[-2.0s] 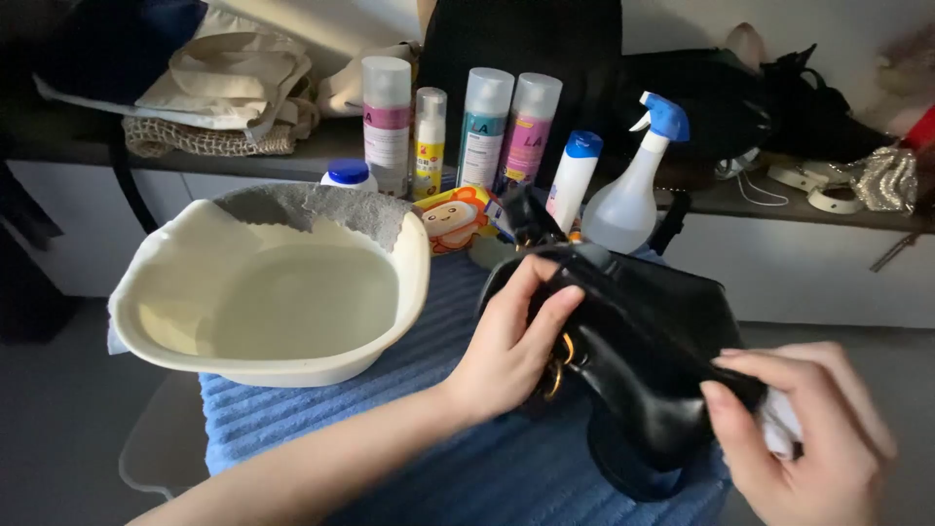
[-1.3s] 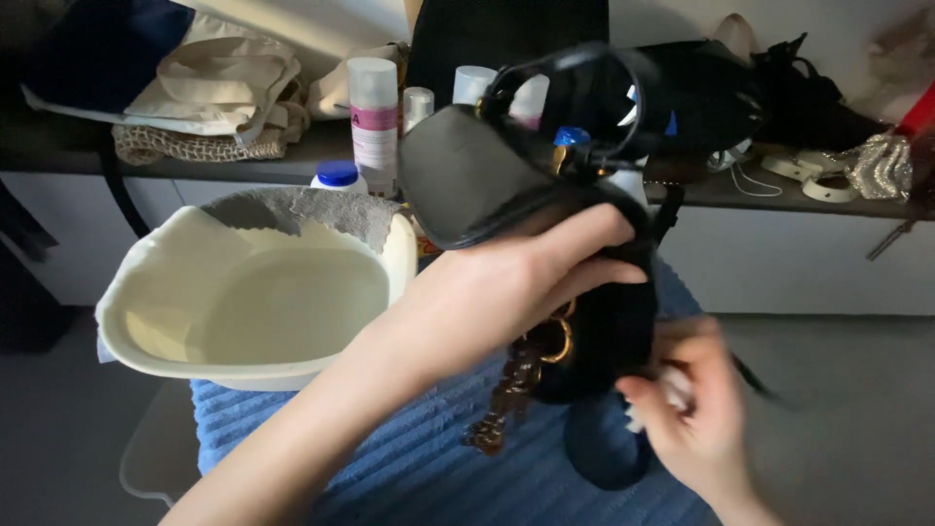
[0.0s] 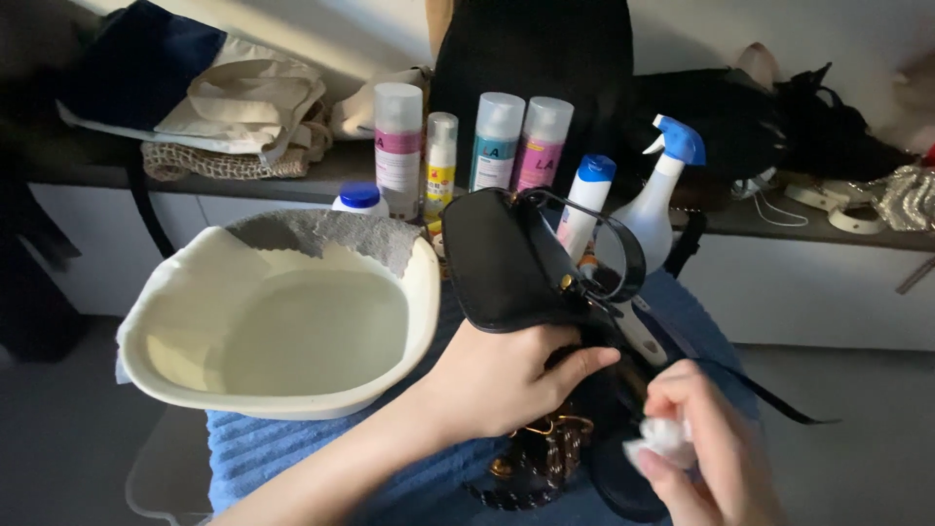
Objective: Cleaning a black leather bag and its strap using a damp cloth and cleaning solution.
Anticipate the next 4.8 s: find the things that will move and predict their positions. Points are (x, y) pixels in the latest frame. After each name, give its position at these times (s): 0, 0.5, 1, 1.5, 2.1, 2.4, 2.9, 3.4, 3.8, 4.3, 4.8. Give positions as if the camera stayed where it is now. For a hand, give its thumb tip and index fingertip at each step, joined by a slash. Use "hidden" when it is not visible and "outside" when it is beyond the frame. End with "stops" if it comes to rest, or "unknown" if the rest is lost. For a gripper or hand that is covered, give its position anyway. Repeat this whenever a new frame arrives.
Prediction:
black leather handbag: (562, 329) (545, 322) (530, 327) (529, 326) (517, 327) (518, 329) (515, 333) (519, 334) stops
small white wiping cloth: (662, 443) (564, 394) (596, 440) (598, 440) (582, 425) (586, 420) (576, 426) (579, 425) (580, 432) (591, 415) (587, 415)
left hand: (610, 356)/(563, 371) (593, 356)/(558, 388) (576, 346)/(544, 391) (577, 345)/(545, 401) (568, 353)/(546, 394) (563, 355)/(542, 393) (553, 358)/(534, 392) (562, 359)/(541, 391) (566, 362)/(558, 389) (567, 367)/(544, 395) (566, 367)/(550, 390)
right hand: (634, 441)/(654, 434) (573, 429)/(560, 410) (563, 392)/(555, 390) (589, 415)/(565, 407) (564, 380)/(558, 397) (564, 384)/(572, 390) (566, 438)/(533, 424) (574, 424)/(563, 390) (592, 425)/(579, 405) (573, 388)/(585, 406) (577, 410)/(585, 398)

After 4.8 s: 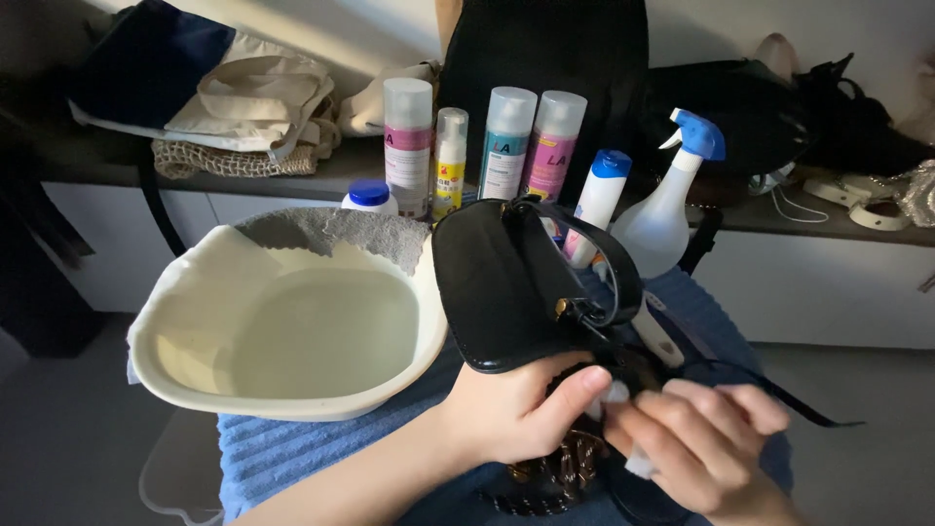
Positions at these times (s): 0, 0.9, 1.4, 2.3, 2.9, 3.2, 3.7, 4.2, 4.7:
black leather handbag: (552, 339) (555, 343) (565, 345) (566, 347) (571, 349) (571, 349) (576, 341) (598, 295) (598, 273)
small white wiping cloth: (619, 424) (617, 436) (642, 484) hidden hidden (624, 487) (637, 495) (626, 438) (642, 395)
left hand: (601, 374)/(580, 398) (612, 374)/(580, 399) (626, 380)/(571, 406) (623, 382)/(583, 409) (629, 386)/(588, 411) (631, 387)/(588, 403) (645, 381)/(617, 375) (709, 289)/(644, 325) (677, 231)/(626, 290)
right hand: (609, 419)/(616, 406) (634, 433)/(630, 430) (622, 456)/(641, 469) (635, 476)/(608, 447) (604, 465)/(594, 460) (610, 446)/(601, 453) (617, 465)/(616, 464) (642, 445)/(626, 432) (652, 400)/(641, 392)

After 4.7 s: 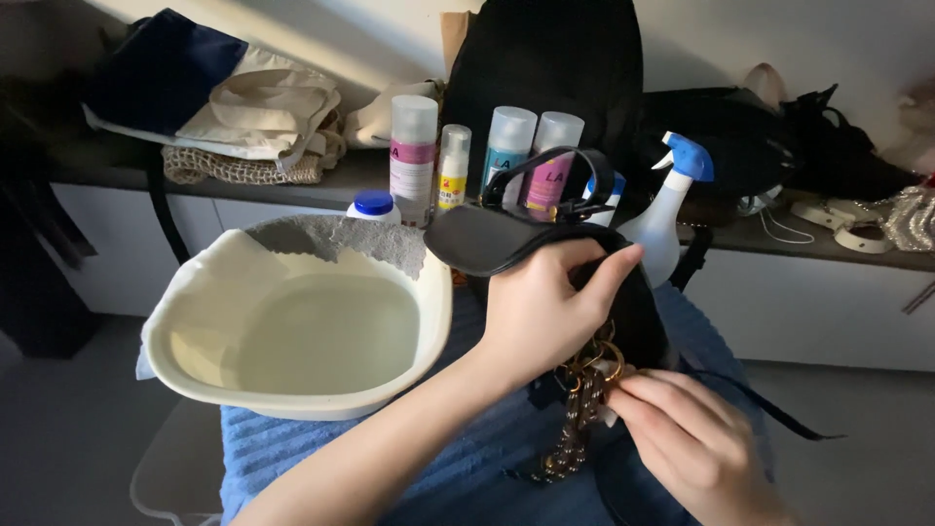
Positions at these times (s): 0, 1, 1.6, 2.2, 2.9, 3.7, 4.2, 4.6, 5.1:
small white wiping cloth: (609, 397) (598, 423) (601, 434) (668, 367) (640, 385) (636, 387) (618, 403) (648, 370) (624, 409)
left hand: (637, 250)/(595, 301) (628, 262)/(590, 311) (634, 275)/(596, 323) (614, 255)/(579, 312) (613, 256)/(573, 312) (612, 256)/(571, 310) (610, 253)/(572, 310) (608, 256)/(569, 310) (620, 268)/(586, 318)
right hand: (618, 401)/(609, 394) (609, 427)/(605, 405) (609, 423)/(608, 417) (686, 351)/(683, 337) (663, 380)/(658, 380) (654, 379)/(657, 378) (630, 393)/(634, 384) (662, 356)/(663, 349) (632, 397)/(639, 393)

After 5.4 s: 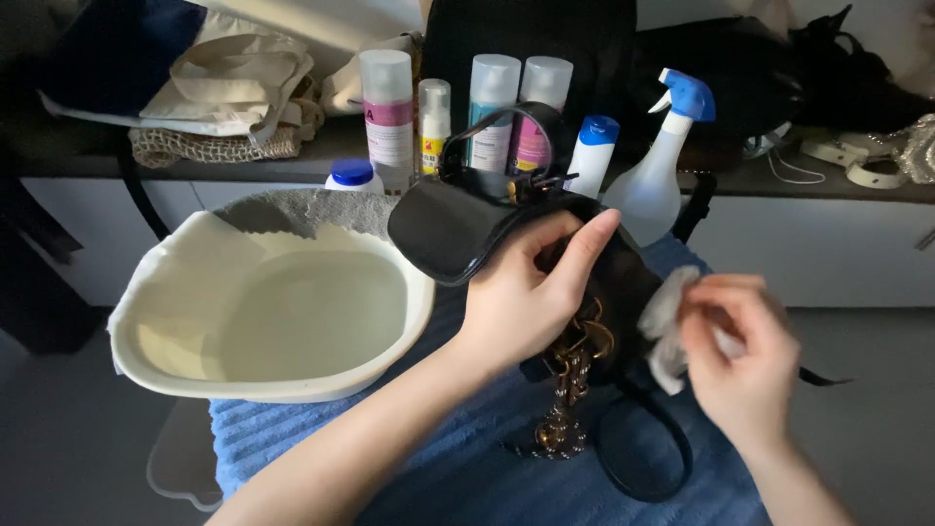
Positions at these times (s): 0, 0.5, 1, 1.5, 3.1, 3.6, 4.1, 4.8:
black leather handbag: (552, 259) (583, 304) (591, 310) (572, 304) (629, 284) (600, 295) (567, 304) (562, 329)
small white wiping cloth: (669, 329) (715, 312) (705, 394) (647, 405) hidden hidden hidden (734, 253)
left hand: (606, 218)/(565, 279) (685, 360)/(656, 340) (691, 399)/(658, 345) (648, 344)/(615, 349) (490, 192)/(546, 194) (545, 240)/(593, 213) (590, 281)/(544, 293) (611, 255)/(545, 290)
right hand: (687, 311)/(688, 301) (722, 323)/(711, 298) (707, 346)/(709, 341) (600, 375)/(638, 319) unknown

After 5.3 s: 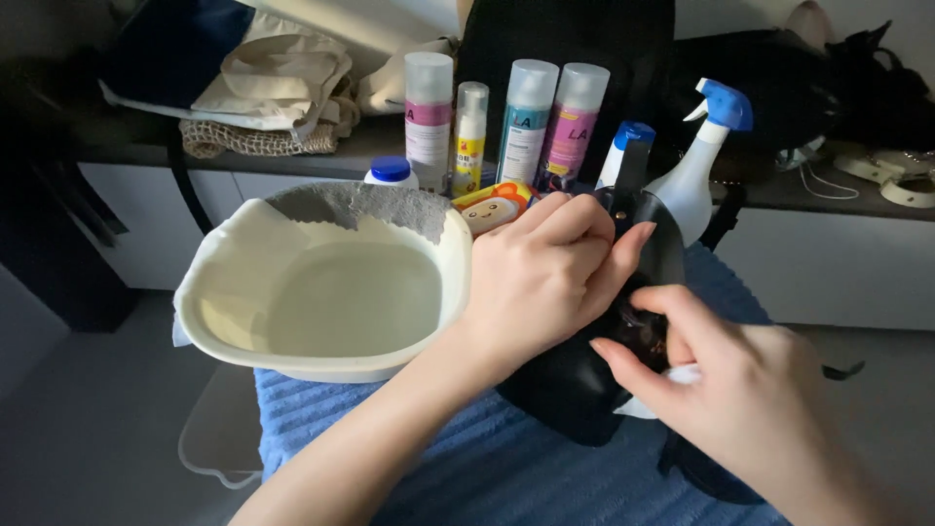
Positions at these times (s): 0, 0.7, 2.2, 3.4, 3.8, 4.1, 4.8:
black leather handbag: (602, 314) (609, 313) (646, 293) (641, 286) (633, 281) stops
small white wiping cloth: (665, 387) (703, 361) (667, 331) (665, 332) (663, 298) (655, 345) (621, 385)
left hand: (646, 228)/(586, 265) (688, 273)/(618, 285) (661, 311)/(655, 245) (631, 296)/(620, 252) (628, 289)/(614, 247) (622, 292)/(613, 242) (618, 285)/(609, 236)
right hand: (609, 345)/(640, 315) (661, 330)/(673, 305) (681, 362)/(666, 340) (687, 344)/(674, 341) (689, 318)/(681, 314) (688, 361)/(678, 351) (650, 397)/(636, 382)

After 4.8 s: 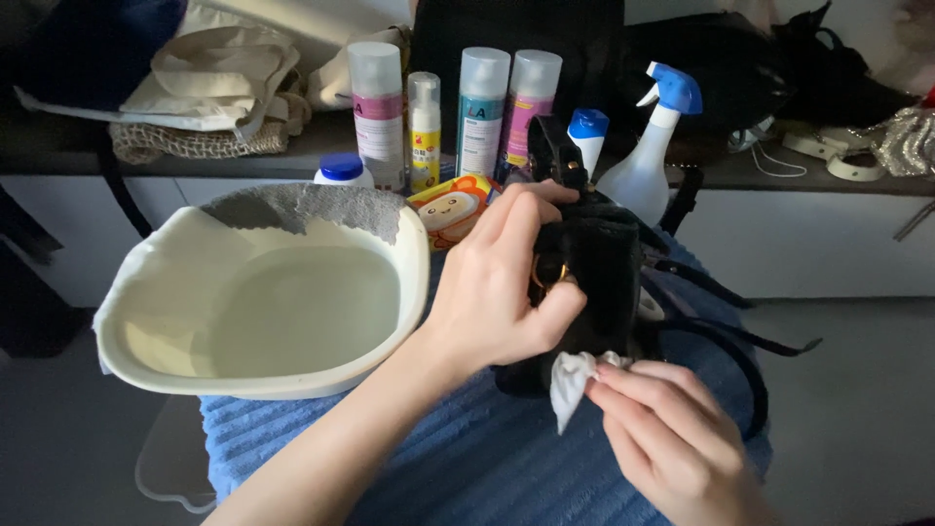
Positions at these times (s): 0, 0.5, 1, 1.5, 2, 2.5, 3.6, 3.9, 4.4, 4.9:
black leather handbag: (577, 281) (567, 281) (566, 276) (562, 278) (560, 276) (563, 281) (556, 277) (559, 287) (573, 293) (574, 301)
small white wiping cloth: (576, 383) (580, 335) (587, 378) (583, 397) (580, 295) (529, 415) (507, 389) (484, 393) (553, 400) (535, 415)
left hand: (564, 281)/(553, 230) (554, 279)/(541, 228) (551, 272)/(539, 225) (548, 269)/(534, 221) (550, 273)/(534, 223) (550, 273)/(534, 225) (551, 274)/(533, 225) (555, 280)/(535, 235) (601, 322)/(578, 274) (522, 334)/(580, 326)
right hand: (605, 393)/(590, 379) (609, 333)/(591, 322) (620, 377)/(602, 368) (614, 391)/(592, 388) (612, 288)/(593, 290) (554, 424)/(540, 409) (530, 393)/(521, 384) (508, 402)/(494, 384) (575, 409)/(572, 393) (556, 434)/(547, 413)

